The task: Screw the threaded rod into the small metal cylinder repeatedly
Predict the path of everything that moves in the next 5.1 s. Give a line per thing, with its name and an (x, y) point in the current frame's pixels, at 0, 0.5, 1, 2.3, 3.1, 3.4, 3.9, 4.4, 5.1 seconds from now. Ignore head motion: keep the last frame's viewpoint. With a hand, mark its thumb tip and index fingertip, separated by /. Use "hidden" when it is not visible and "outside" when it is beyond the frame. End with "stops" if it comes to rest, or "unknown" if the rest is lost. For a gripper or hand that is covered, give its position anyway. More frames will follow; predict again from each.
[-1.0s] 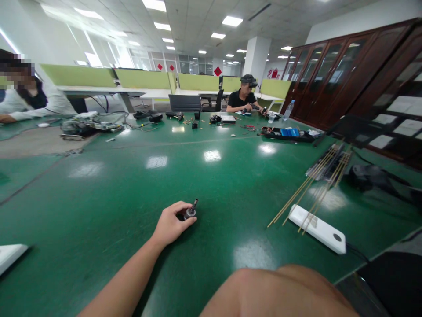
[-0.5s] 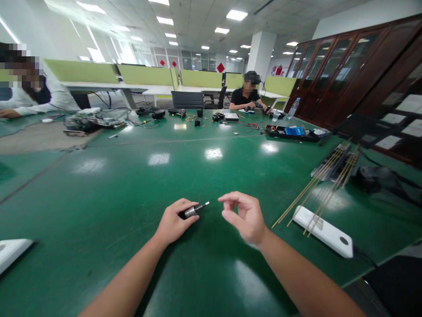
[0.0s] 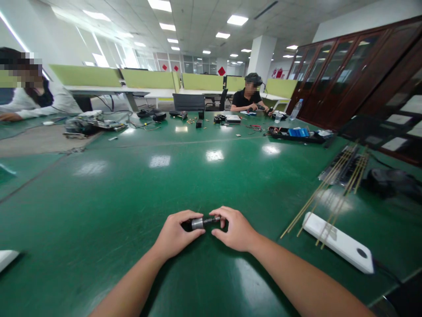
right hand: (215, 233)/(210, 218) (213, 232)/(209, 220) (212, 232)/(208, 223) (212, 232)/(211, 228) (211, 231)/(212, 229) (212, 230)/(212, 228) stops

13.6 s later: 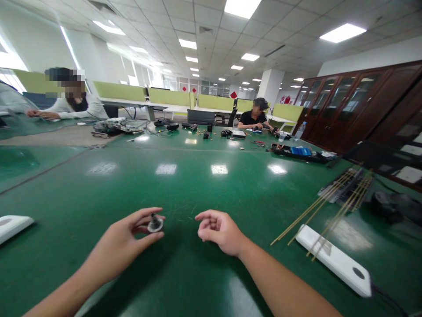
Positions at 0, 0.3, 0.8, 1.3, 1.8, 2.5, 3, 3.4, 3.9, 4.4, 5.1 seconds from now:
small metal cylinder: hidden (187, 220) (185, 225) (185, 229) stops
threaded metal rod: hidden (192, 213) (198, 220) (199, 225) (201, 227) stops
right hand: (199, 236)/(196, 221) (208, 224)/(207, 203) (202, 231)/(199, 214) (199, 233)/(197, 227) (197, 230)/(196, 230) (198, 231)/(196, 230) stops

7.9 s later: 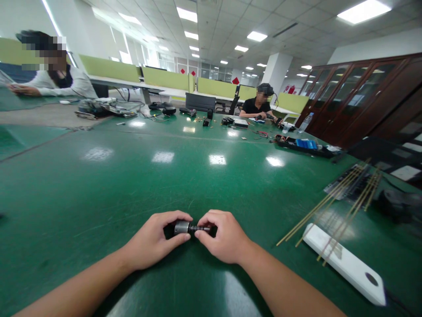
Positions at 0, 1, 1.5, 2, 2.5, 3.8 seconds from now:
small metal cylinder: (181, 228) (181, 226) (180, 225) (181, 226) (181, 226) (176, 220)
threaded metal rod: (199, 228) (199, 227) (198, 226) (198, 228) (199, 227) (196, 217)
left hand: (189, 234)/(193, 222) (188, 233)/(192, 221) (188, 232)/(192, 220) (189, 233)/(192, 221) (190, 233)/(192, 221) (185, 225)/(187, 212)
right hand: (200, 233)/(199, 231) (199, 232)/(201, 230) (201, 231)/(202, 228) (199, 234)/(200, 230) (200, 234)/(199, 230) (208, 220)/(208, 218)

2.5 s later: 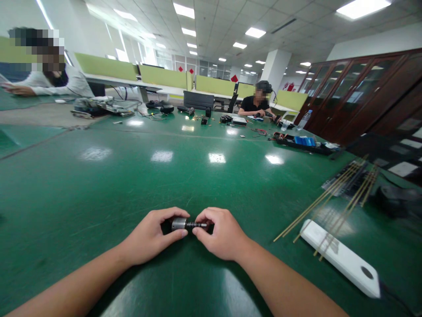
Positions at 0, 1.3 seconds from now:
threaded metal rod: (196, 225) (193, 214)
left hand: (187, 230)/(190, 219) (182, 222)/(184, 210)
right hand: (197, 231)/(197, 227) (205, 217)/(205, 215)

